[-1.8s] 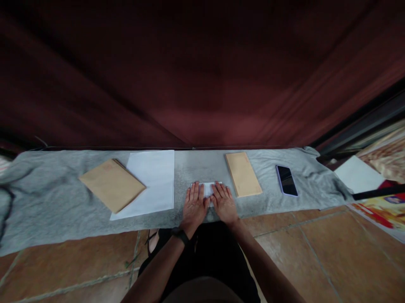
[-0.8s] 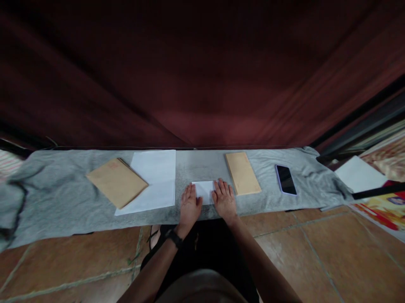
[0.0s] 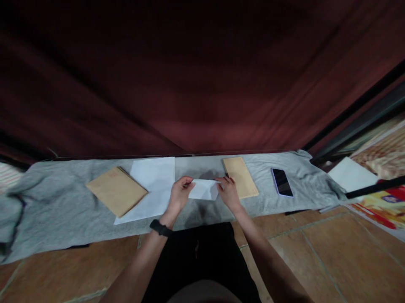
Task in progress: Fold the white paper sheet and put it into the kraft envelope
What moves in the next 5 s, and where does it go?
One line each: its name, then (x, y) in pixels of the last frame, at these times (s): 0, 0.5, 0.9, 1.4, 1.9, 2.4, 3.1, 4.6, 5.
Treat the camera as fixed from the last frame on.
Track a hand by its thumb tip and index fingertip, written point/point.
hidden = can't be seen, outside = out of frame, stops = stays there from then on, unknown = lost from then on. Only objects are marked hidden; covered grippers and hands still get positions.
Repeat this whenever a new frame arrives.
folded white paper sheet: (204, 189) (204, 196) (206, 199) stops
left hand: (194, 184)/(194, 184) (188, 206)/(195, 205) (190, 207)/(197, 206) (205, 201)/(204, 192) (206, 203)/(198, 190) (203, 203)/(195, 191) (203, 205)/(199, 192) (198, 220)/(193, 204) (198, 222)/(194, 205)
right hand: (218, 184)/(214, 179) (221, 210)/(215, 208) (213, 202)/(209, 192) (208, 202)/(207, 191) (209, 202)/(208, 190) (210, 201)/(212, 189) (211, 201)/(212, 190) (213, 201)/(216, 189) (210, 204)/(211, 191)

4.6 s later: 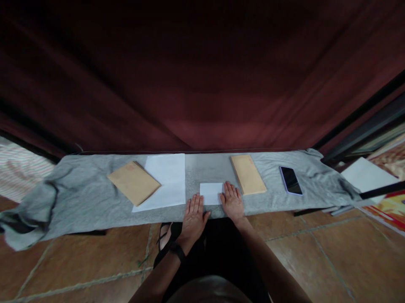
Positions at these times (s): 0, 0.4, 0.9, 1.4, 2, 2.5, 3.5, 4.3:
left hand: (208, 212)/(203, 197) (207, 214)/(204, 198) (210, 212)/(204, 197) (217, 198)/(211, 185) (213, 197)/(212, 186) (211, 195)/(206, 184) (209, 203)/(200, 191) (208, 211)/(204, 198)
right hand: (222, 195)/(225, 184) (219, 198)/(220, 186) (221, 206)/(220, 194) (220, 206)/(220, 195) (217, 194)/(216, 186) (218, 193)/(222, 183) (226, 199)/(228, 188) (228, 207)/(226, 195)

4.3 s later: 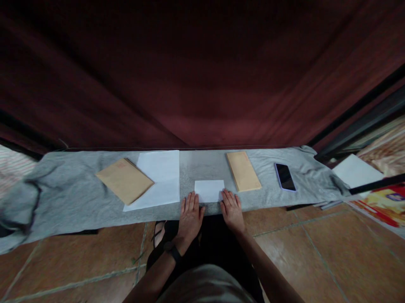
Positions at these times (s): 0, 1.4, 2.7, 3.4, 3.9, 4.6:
left hand: (202, 209)/(198, 195) (198, 186)/(195, 180) (199, 182)/(197, 188) (197, 183)/(198, 185) (195, 185)/(196, 185) (204, 194)/(205, 185)
right hand: (223, 204)/(221, 193) (220, 196)/(221, 185) (222, 185)/(220, 188) (212, 193)/(210, 183) stops

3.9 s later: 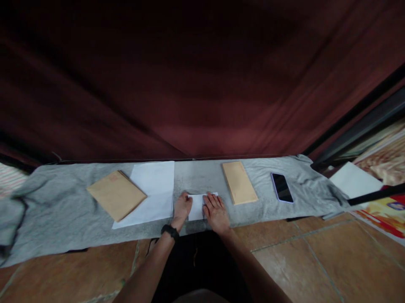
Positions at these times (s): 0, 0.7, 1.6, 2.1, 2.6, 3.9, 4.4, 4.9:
kraft envelope: (116, 195) (116, 195) (116, 195) (116, 195) (116, 195) (116, 197) (112, 195) (138, 198)
left hand: (190, 199)/(191, 199) (199, 208)/(201, 199) (202, 220)/(201, 206) (203, 215)/(203, 206) (201, 206)/(201, 197) (122, 204)/(98, 210) (119, 206)/(108, 211) unknown
right hand: (206, 207)/(204, 197) (208, 207)/(206, 196) (214, 206)/(216, 195) (215, 206)/(216, 195) (215, 205)/(216, 194) (209, 207)/(210, 196) stops

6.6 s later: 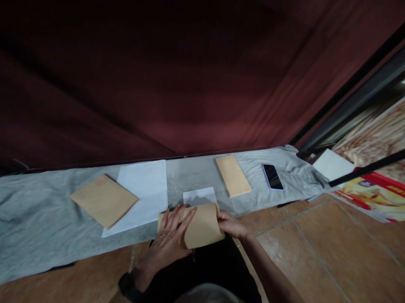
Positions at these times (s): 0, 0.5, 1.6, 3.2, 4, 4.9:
folded white paper sheet: (200, 198) (200, 198) (200, 198) (200, 198) (201, 203) (194, 206)
kraft envelope: (191, 226) (194, 236) (206, 256) (177, 242) (147, 240) (136, 200)
left hand: (186, 245)/(193, 212) (191, 251)/(196, 221) (198, 269)/(214, 248) (176, 253)/(186, 231) (149, 248)/(141, 225) (135, 214)/(140, 185)
right hand: (209, 231)/(204, 225) (221, 221)/(218, 215) unknown

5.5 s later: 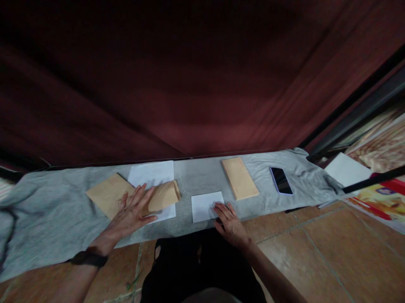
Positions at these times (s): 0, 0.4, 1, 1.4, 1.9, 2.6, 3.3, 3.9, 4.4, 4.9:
folded white paper sheet: (208, 206) (208, 206) (208, 207) (208, 208) (213, 203) (204, 204) (203, 202) (214, 201) (217, 204) (217, 206)
kraft envelope: (149, 200) (147, 204) (149, 200) (151, 201) (159, 210) (163, 210) (177, 211) (188, 202) stops
left hand: (156, 213)/(155, 189) (213, 240)/(208, 218) (165, 213)/(164, 185) (164, 212)/(161, 183) (171, 222)/(172, 192) (173, 221)/(174, 193) (183, 221)/(189, 195) (195, 223)/(191, 199) (185, 210)/(189, 204) (191, 213)/(187, 205)
right hand: (217, 222)/(212, 210) (211, 225)/(208, 210) (219, 211)/(224, 198) (219, 211)/(224, 201) (224, 202)/(224, 203) (216, 205)/(214, 207) (203, 208)/(202, 215) (210, 204)/(209, 214) (211, 206)/(210, 216) (212, 208)/(208, 219)

